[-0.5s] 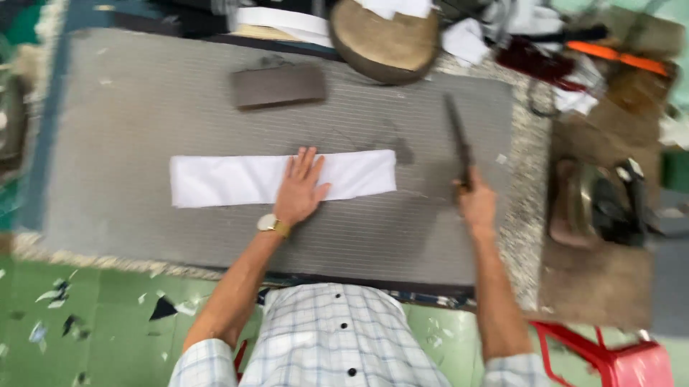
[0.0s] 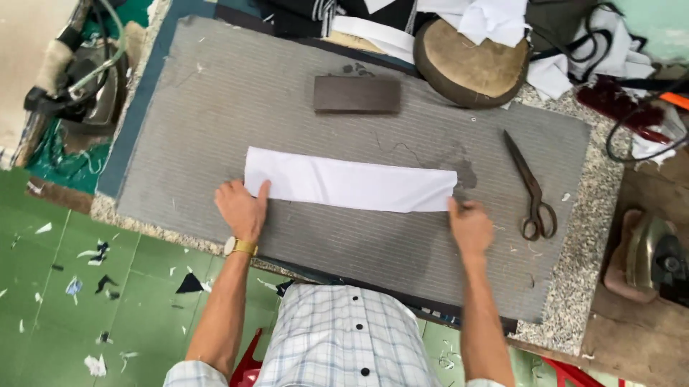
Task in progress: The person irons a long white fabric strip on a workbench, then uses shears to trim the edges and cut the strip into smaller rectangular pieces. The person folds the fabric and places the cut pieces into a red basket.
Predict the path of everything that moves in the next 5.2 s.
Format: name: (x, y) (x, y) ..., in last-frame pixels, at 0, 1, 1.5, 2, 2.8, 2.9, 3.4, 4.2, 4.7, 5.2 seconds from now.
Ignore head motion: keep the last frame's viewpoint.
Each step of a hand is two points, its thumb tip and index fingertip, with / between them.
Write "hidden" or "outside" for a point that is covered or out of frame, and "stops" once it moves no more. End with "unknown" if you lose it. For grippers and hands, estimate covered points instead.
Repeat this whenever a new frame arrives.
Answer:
white fabric strip: (350, 183) (387, 186) (366, 183) (381, 183) (371, 184) (370, 183) (277, 50) (289, 71) stops
left hand: (269, 184)/(243, 186) (335, 186)/(324, 189) (337, 182)/(329, 189) (379, 188)/(375, 187) (375, 185)/(366, 180) (365, 188)/(363, 182) (282, 60)/(284, 62) (434, 276)/(443, 262) (425, 278)/(440, 269) (396, 317)/(421, 300)
right hand: (451, 199)/(466, 208) (441, 193)/(453, 188) (397, 181)/(410, 176) (404, 188)/(405, 191) (367, 205)/(367, 198) (357, 212)/(358, 208) (428, 263)/(431, 254) (389, 313)/(390, 303) (365, 314)/(364, 316) (371, 286)/(368, 279)

